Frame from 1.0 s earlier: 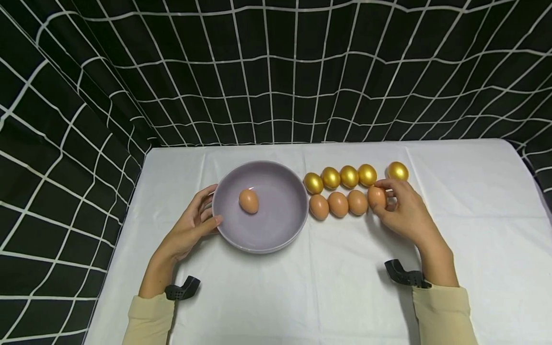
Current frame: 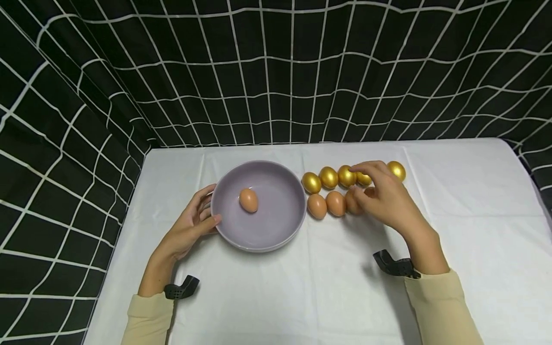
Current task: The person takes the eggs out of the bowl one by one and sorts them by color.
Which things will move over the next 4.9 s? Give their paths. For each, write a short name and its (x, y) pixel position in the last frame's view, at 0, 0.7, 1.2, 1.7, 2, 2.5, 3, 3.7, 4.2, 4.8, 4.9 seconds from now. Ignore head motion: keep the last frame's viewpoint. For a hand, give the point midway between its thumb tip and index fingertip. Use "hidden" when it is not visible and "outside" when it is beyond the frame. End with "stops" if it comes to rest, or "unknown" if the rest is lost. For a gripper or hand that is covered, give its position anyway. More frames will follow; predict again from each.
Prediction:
right hand: (356, 179) (301, 181) (273, 186) (262, 195) (256, 198) stops

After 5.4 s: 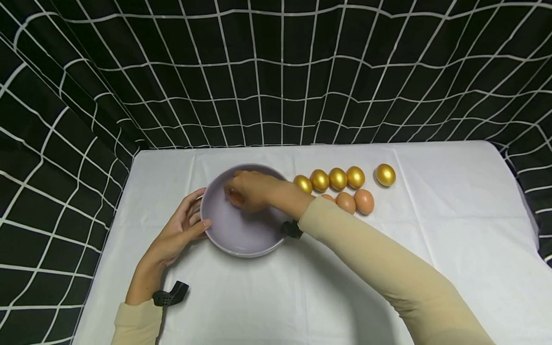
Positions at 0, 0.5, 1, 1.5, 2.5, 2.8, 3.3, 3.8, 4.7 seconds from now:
brown egg: (235, 195) (242, 191) (259, 183) (273, 177) (307, 183) (320, 182) (346, 186) (367, 186) (385, 193)
right hand: (249, 197) (253, 190) (272, 183) (285, 177) (318, 181) (329, 182) (352, 185) (372, 183) (388, 188)

